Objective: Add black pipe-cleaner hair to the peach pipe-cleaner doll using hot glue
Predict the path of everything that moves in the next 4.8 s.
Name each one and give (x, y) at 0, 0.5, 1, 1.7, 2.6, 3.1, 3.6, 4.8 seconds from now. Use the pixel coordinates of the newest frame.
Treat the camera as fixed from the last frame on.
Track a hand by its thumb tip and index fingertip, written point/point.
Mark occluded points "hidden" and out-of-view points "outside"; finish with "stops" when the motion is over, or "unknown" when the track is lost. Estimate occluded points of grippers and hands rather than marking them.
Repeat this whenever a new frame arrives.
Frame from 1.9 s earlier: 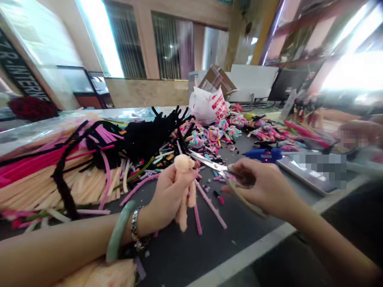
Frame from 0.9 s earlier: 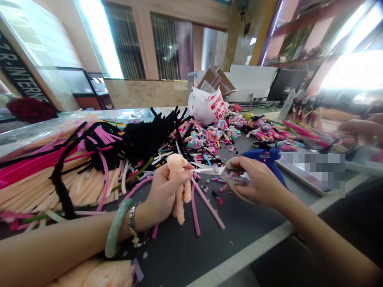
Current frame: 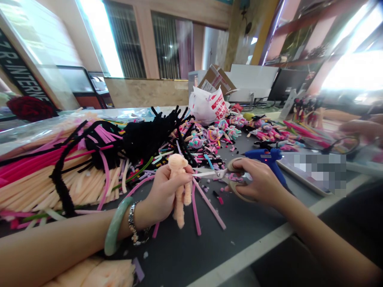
left hand: (193, 176)/(190, 174) (193, 176)/(191, 175) (197, 175)/(195, 175) (198, 176)/(197, 175) (197, 174)/(195, 174) (198, 173)/(198, 174) (196, 171)/(196, 172) (197, 169)/(194, 172)
right hand: (228, 185)/(233, 173) (229, 186)/(232, 174) (227, 188)/(233, 174) (227, 188)/(234, 174) (230, 187)/(235, 181) (233, 179)/(234, 176) (228, 188)/(235, 179) (226, 188)/(233, 180)

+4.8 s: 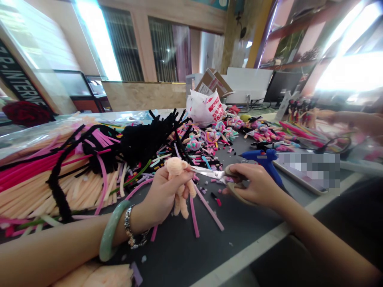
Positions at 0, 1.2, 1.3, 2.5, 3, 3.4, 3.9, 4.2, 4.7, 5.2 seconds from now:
peach pipe-cleaner doll: (178, 183) (179, 182) (179, 182) (180, 183) (181, 184) (184, 186) (186, 188) stops
scissors with beige handles: (224, 176) (224, 174) (224, 174) (228, 171) (227, 172) (229, 175) (241, 180) stops
left hand: (194, 171)/(192, 174) (193, 171)/(191, 172) (193, 171)/(191, 172) (196, 173)/(196, 174) (196, 174)/(196, 174) (195, 178)/(199, 178) (200, 184)/(201, 184) (201, 186)/(203, 186) stops
right hand: (224, 189)/(230, 181) (227, 182)/(231, 174) (227, 182)/(230, 175) (232, 178)/(235, 173) (230, 181)/(233, 173) (231, 184)/(236, 175) (244, 196)/(248, 180) (246, 194)/(251, 181) (245, 193)/(252, 181) (250, 187)/(253, 183)

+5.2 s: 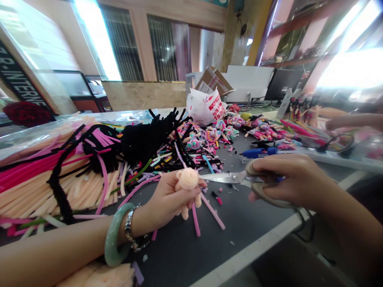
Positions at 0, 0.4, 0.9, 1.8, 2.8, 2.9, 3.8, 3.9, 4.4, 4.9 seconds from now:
peach pipe-cleaner doll: (189, 188) (190, 190) (189, 190) (190, 190) (193, 189) (192, 188) (191, 187) (191, 185) (194, 179) (192, 174)
scissors with beige handles: (245, 179) (245, 179) (244, 180) (244, 179) (239, 167) (237, 170) (244, 163) (247, 161) (243, 161) (227, 167)
left hand: (203, 187)/(205, 187) (205, 190)/(206, 189) (204, 189)/(207, 190) (205, 190)/(207, 190) (208, 191)/(208, 187) (208, 188)/(207, 185) (205, 186)/(205, 182) (206, 188)/(205, 177) (198, 182)/(201, 172) (193, 170)/(193, 162)
right hand: (252, 185)/(254, 181) (255, 188)/(252, 181) (258, 187)/(253, 184) (257, 191)/(253, 181) (238, 183)/(242, 168) (237, 186)/(243, 171) (243, 176)/(247, 163) (242, 175)/(249, 160) (241, 173)/(247, 163) (222, 174)/(232, 171)

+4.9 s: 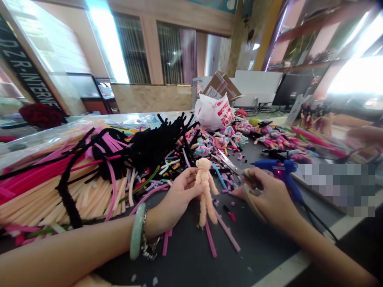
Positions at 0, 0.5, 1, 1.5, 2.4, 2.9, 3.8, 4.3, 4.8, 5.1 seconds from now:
scissors with beige handles: (242, 180) (236, 182) (236, 185) (234, 190) (236, 198) (237, 198) (234, 198) (234, 198) stops
left hand: (207, 183)/(205, 174) (209, 183)/(209, 183) (207, 181)/(210, 188) (206, 177)/(199, 176) (212, 187)/(202, 178) (213, 187)/(203, 182) (212, 188)/(203, 181) (213, 191)/(204, 181) stops
right hand: (236, 188)/(247, 185) (234, 192)/(242, 185) (234, 199)/(240, 186) (230, 205)/(236, 193) (236, 210)/(245, 206) (236, 207)/(248, 207) (228, 218)/(243, 203) (231, 213)/(241, 203) (240, 206)/(248, 208) (235, 204)/(246, 203)

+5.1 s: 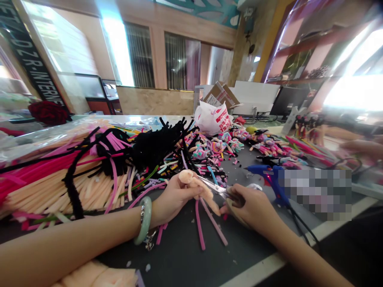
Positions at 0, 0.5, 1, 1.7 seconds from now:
scissors with beige handles: (226, 195) (231, 187) (224, 192) (222, 197)
left hand: (206, 188)/(198, 180) (207, 186)/(201, 182) (198, 175)/(192, 172) (198, 175)/(194, 171)
right hand: (226, 203)/(236, 203) (227, 199)/(235, 187) (219, 207)/(229, 194) (219, 212)/(227, 198)

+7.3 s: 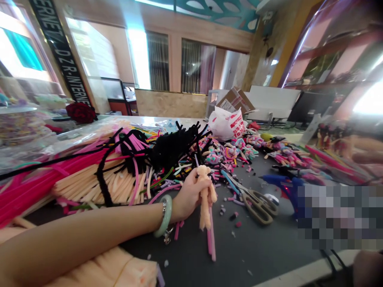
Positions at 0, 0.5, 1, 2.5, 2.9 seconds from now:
peach pipe-cleaner doll: (205, 192) (207, 191) (214, 192) (211, 186) (210, 176)
left hand: (212, 181)/(209, 172) (213, 182)/(212, 174) (215, 190)/(216, 179) (216, 180)/(210, 173) (215, 180)/(215, 176)

